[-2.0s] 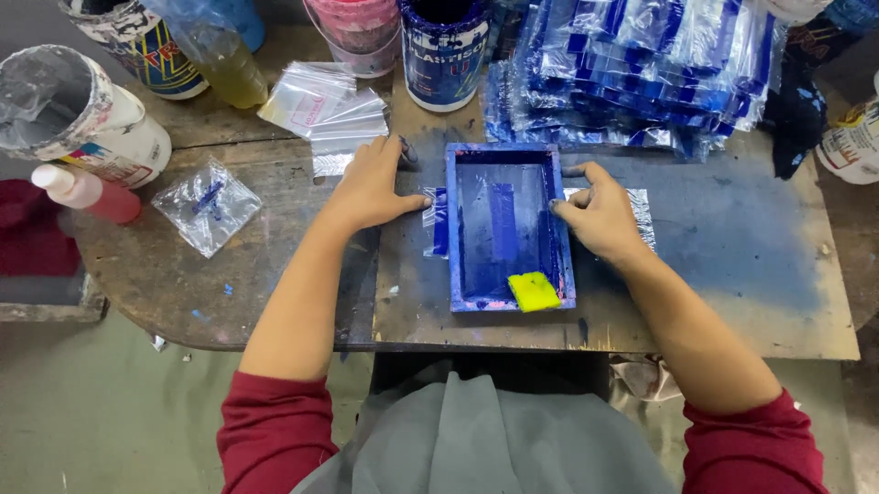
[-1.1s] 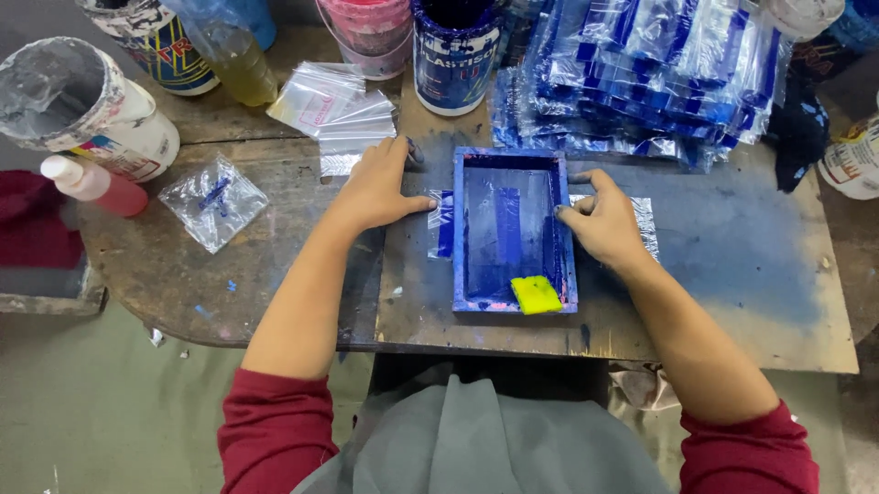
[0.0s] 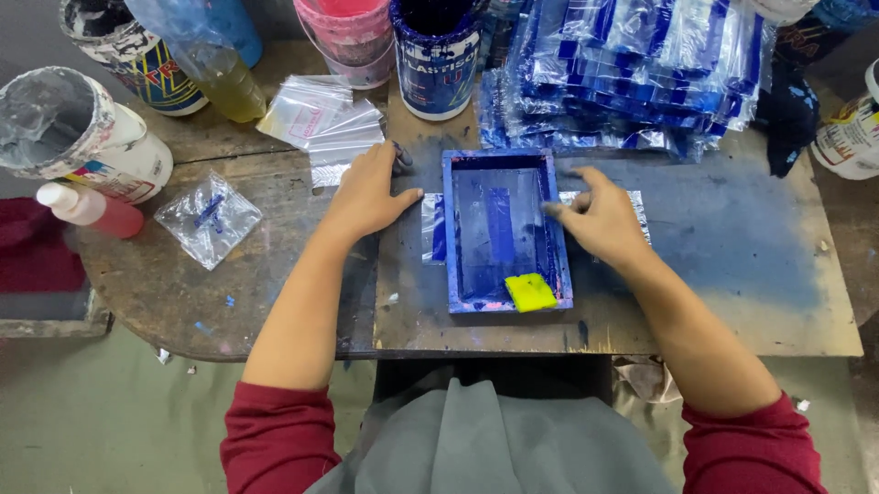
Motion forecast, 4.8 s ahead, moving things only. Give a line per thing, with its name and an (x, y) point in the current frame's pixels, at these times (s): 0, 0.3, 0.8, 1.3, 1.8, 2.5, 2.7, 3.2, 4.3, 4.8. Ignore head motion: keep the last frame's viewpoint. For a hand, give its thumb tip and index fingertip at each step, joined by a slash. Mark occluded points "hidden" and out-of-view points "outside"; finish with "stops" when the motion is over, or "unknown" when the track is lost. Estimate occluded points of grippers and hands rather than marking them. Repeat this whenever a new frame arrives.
yellow squeegee: (529, 291) (529, 291) (522, 267) (515, 188) (511, 267) (525, 187) (520, 167) (531, 245) (510, 246) (526, 180)
left hand: (417, 195)/(397, 166) (466, 250)/(455, 161) (460, 268)/(455, 173) (462, 269)/(459, 171) stops
right hand: (555, 208)/(565, 173) (549, 292)/(535, 276) (532, 273)/(529, 277) (530, 194)/(522, 189) (526, 281)/(523, 274) (544, 183)/(534, 189) (538, 168)/(534, 168) (557, 251)/(537, 244) (530, 254)/(512, 247) (549, 185)/(536, 183)

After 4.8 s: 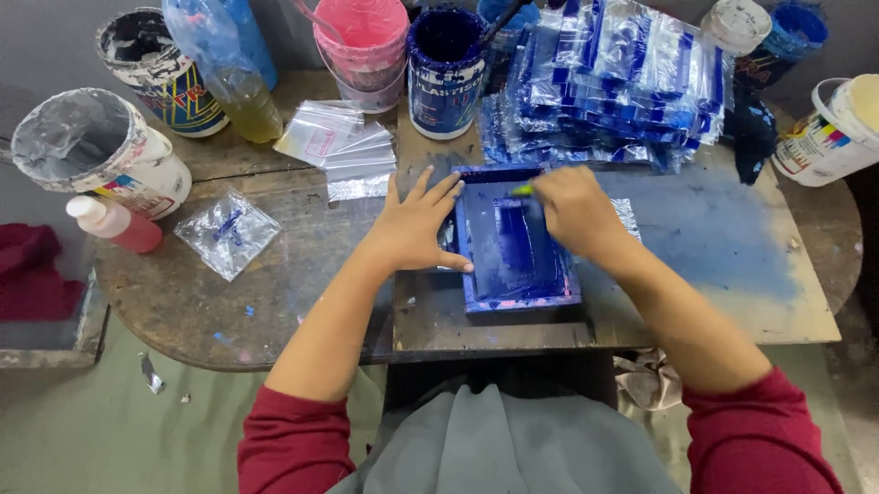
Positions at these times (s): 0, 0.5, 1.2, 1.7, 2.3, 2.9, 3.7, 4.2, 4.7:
yellow squeegee: (523, 191) (523, 253) (498, 177) (512, 293) (475, 182) (490, 298) (503, 244) (526, 223) (518, 223)
left hand: (477, 269)/(462, 186) (475, 269)/(461, 186) (477, 268)/(461, 186) (472, 264)/(454, 194) (472, 247)/(454, 182) stops
right hand: (546, 194)/(533, 193) (552, 256)/(529, 250) (515, 179)/(505, 179) (539, 293)/(517, 289) (495, 182)/(482, 182) (516, 295)/(491, 291) (531, 240)/(509, 242) (552, 224)/(533, 218) (545, 222)/(522, 220)

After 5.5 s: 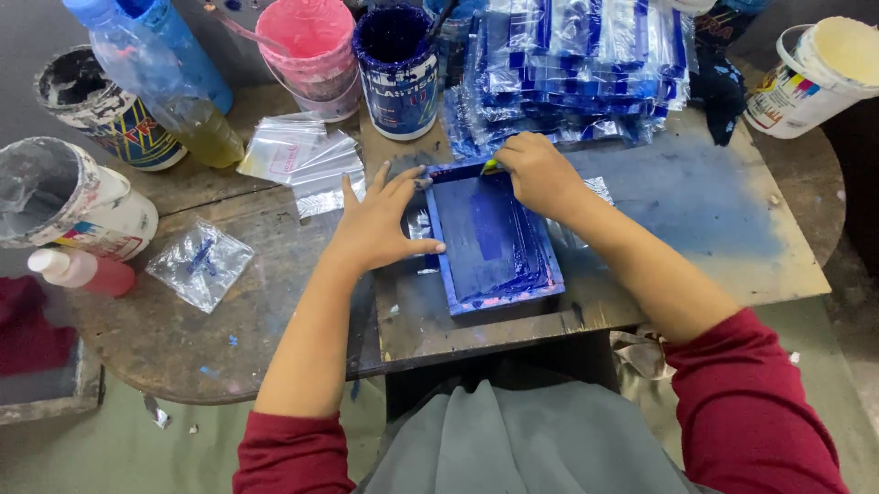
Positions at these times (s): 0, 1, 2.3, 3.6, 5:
yellow squeegee: (490, 166) (498, 275) (497, 198) (463, 172) (467, 277)
right hand: (511, 160)/(501, 166) (516, 286)/(504, 273) (513, 199)/(505, 197) (483, 167)/(469, 172) (491, 273)/(466, 273)

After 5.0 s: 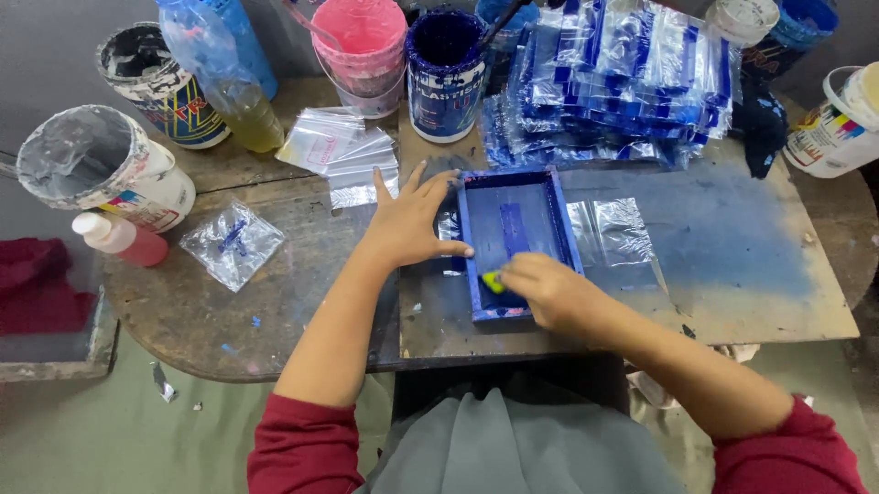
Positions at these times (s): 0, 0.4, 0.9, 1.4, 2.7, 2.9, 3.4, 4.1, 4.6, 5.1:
yellow squeegee: (493, 281) (505, 221) (508, 255) (528, 211) (527, 176) (533, 204) (552, 291) (517, 239) (519, 244) (494, 220)
left hand: (477, 252)/(457, 181) (479, 253)/(459, 184) (476, 250)/(457, 184) (477, 251)/(460, 192) (479, 254)/(458, 198) (479, 252)/(457, 197) (478, 251)/(459, 195) (477, 253)/(458, 197) (471, 230)/(456, 199) (475, 245)/(456, 197)
right hand: (518, 281)/(492, 278) (529, 221)/(512, 221) (532, 251)/(509, 253) (551, 208)/(533, 210) (545, 170)/(535, 175) (556, 199)/(538, 199) (575, 288)/(553, 285) (541, 236)/(521, 238) (541, 243)/(523, 244) (518, 216)/(499, 217)

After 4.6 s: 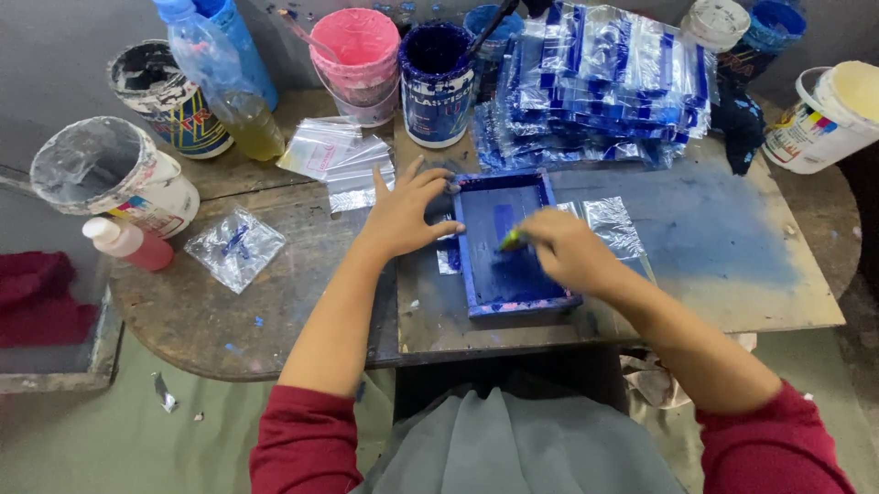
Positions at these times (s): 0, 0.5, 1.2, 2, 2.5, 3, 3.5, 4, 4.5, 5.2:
yellow squeegee: (511, 240) (483, 216) (475, 185) (495, 262) (491, 226) (519, 245) (511, 210) (532, 286) (571, 274) (571, 274)
left hand: (464, 227)/(448, 198) (468, 241)/(449, 196) (467, 247)/(450, 194) (471, 245)/(452, 193) (470, 232)/(448, 199) (461, 218)/(448, 200) (466, 249)/(446, 198) (470, 250)/(446, 198) (470, 250)/(449, 197) (471, 220)/(441, 218)
right hand: (532, 238)/(515, 240) (509, 213)/(491, 216) (492, 183)/(482, 187) (520, 262)/(502, 269) (523, 225)/(503, 230) (541, 245)/(523, 244) (539, 215)/(521, 219) (554, 310)/(534, 302) (574, 280)/(557, 260) (591, 174)/(578, 162)

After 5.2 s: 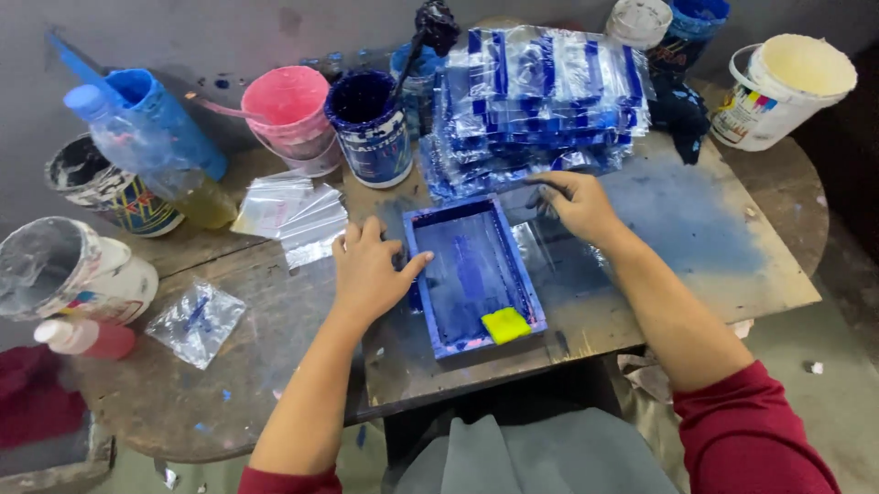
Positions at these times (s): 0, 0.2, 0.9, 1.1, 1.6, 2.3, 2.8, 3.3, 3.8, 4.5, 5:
blue wooden screen-printing frame: (474, 273) (473, 274) (471, 271) (472, 272) (467, 267) (461, 259) (465, 254) (476, 260) (503, 240) (544, 224) (518, 245)
left hand: (427, 257)/(400, 258) (431, 258)/(403, 263) (420, 255)/(403, 264) (419, 255)/(404, 268) (415, 253)/(403, 271) (407, 246)/(396, 270) (410, 246)/(395, 266) (416, 247)/(402, 273) (409, 250)/(394, 252) (389, 267)/(368, 248) (371, 263)/(353, 242)
right hand: (542, 190)/(528, 180) (546, 187)/(533, 184) (533, 204)/(519, 209) (534, 204)/(519, 209) (532, 212)/(518, 205) (533, 215)/(516, 208) (529, 206)/(514, 186) (509, 234)/(505, 189) (532, 222)/(526, 182) (575, 188)/(568, 161) (549, 219)/(539, 183)

